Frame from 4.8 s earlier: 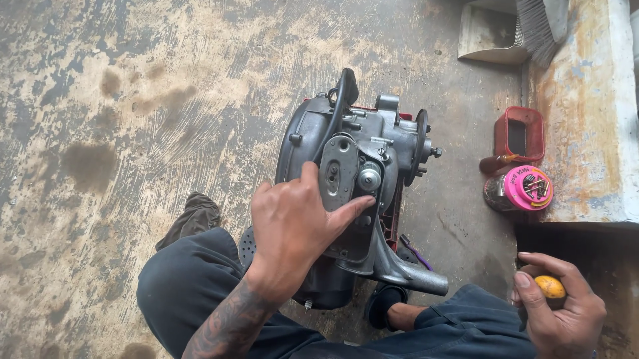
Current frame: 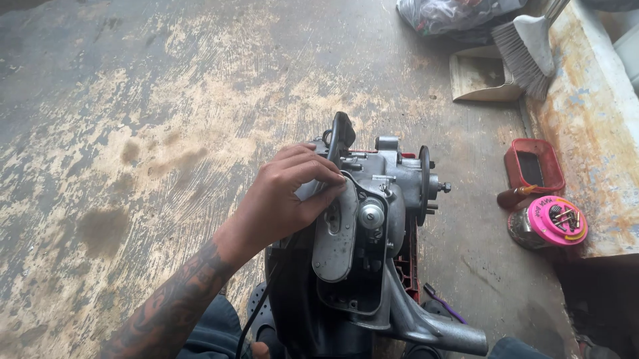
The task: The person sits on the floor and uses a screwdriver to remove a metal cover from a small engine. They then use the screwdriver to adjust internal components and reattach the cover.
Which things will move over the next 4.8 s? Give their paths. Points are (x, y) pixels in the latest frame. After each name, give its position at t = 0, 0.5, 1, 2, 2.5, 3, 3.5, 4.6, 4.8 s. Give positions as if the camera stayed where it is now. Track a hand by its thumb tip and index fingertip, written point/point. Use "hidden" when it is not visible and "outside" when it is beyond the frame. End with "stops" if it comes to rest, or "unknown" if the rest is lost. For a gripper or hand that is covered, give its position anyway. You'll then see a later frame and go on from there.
black and yellow screwdriver: hidden hidden outside (333, 121) (516, 169) (612, 193) outside outside outside
left hand: (344, 186)/(343, 184) (349, 183)/(353, 174) (337, 205)/(343, 155) (349, 221)/(348, 173) (335, 187)/(341, 175) (355, 179)/(349, 177) (315, 226)/(300, 218) (349, 260)/(315, 208) (343, 262)/(324, 210)

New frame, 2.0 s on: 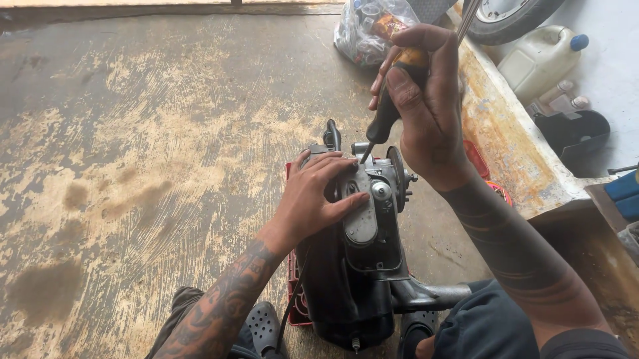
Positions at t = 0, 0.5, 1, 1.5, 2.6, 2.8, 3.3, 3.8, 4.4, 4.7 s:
black and yellow screwdriver: (391, 98) (495, 118) (542, 123) (557, 129) (560, 133) (558, 138) (565, 137) (536, 133) (542, 131) (535, 135)
left hand: (367, 199)/(357, 165) (350, 176)/(352, 166) (365, 167)/(359, 167) (339, 209)/(320, 208) (370, 232)/(334, 197) (365, 236)/(339, 198) (368, 208)/(322, 193) (360, 200)/(329, 199) stops
right hand: (395, 75)/(400, 39) (510, 94)/(523, 56) (577, 94)/(593, 60) (578, 103)/(590, 68) (592, 100)/(595, 72) (587, 97)/(598, 71) (586, 102)/(598, 68) (559, 99)/(568, 73) (566, 102)/(573, 74) (550, 108)/(555, 79)

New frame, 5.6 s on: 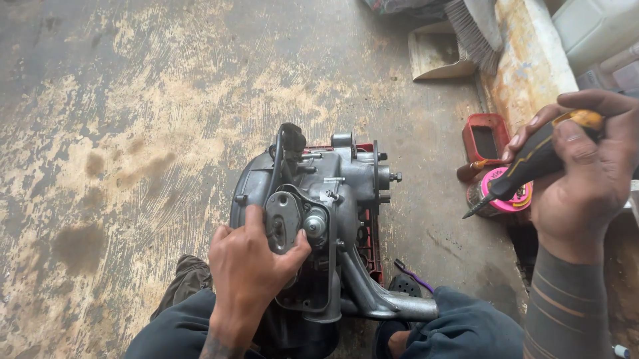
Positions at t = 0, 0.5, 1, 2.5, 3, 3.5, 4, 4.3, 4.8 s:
black and yellow screwdriver: (532, 160) (536, 158) (527, 163) (272, 127) (252, 144) (258, 153) (264, 158) (251, 163) (225, 145)
left hand: (298, 231)/(268, 221) (308, 226)/(275, 217) (305, 228)/(265, 217) (261, 239)/(260, 207) (260, 239)/(259, 207) (257, 236)/(255, 205) (255, 236)/(254, 206) (255, 235)/(255, 206) (254, 240)/(252, 211)
right hand: (563, 134)/(575, 99) (578, 132)/(576, 93) (546, 156)/(553, 109) (287, 134)/(270, 95) (263, 144)/(254, 123) (264, 150)/(262, 136) (272, 160)/(267, 147) (251, 154)/(258, 155) (217, 136)/(232, 111)

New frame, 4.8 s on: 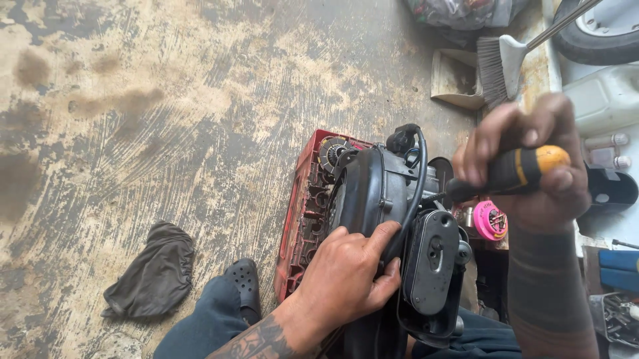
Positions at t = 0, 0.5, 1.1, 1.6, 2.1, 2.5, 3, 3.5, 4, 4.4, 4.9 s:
black and yellow screwdriver: (501, 174) (490, 187) (510, 181) (512, 171) (512, 203) (508, 176) (500, 173) (497, 194) (486, 183) (491, 181) (506, 168)
right hand: (551, 174)/(534, 140) (572, 181)/(544, 162) (545, 187)/(584, 160) (544, 180)/(579, 127) (545, 225)/(574, 170) (519, 160)/(571, 135) (509, 176)/(553, 139) (520, 212)/(569, 150) (520, 202)/(570, 134) (534, 201)/(570, 137) (566, 183)/(571, 128)

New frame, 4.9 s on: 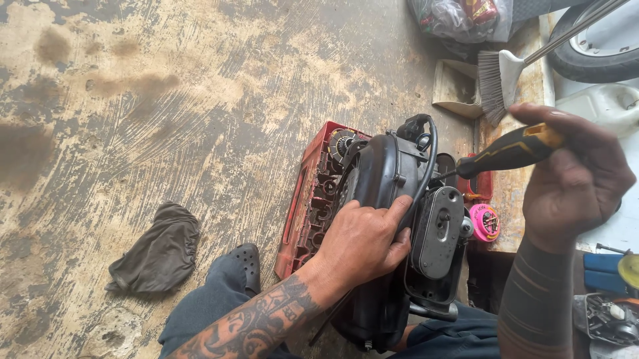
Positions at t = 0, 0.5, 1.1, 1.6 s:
right hand: (555, 166)/(561, 116) (531, 172)/(555, 120) (553, 152)/(578, 106) (568, 166)/(583, 122)

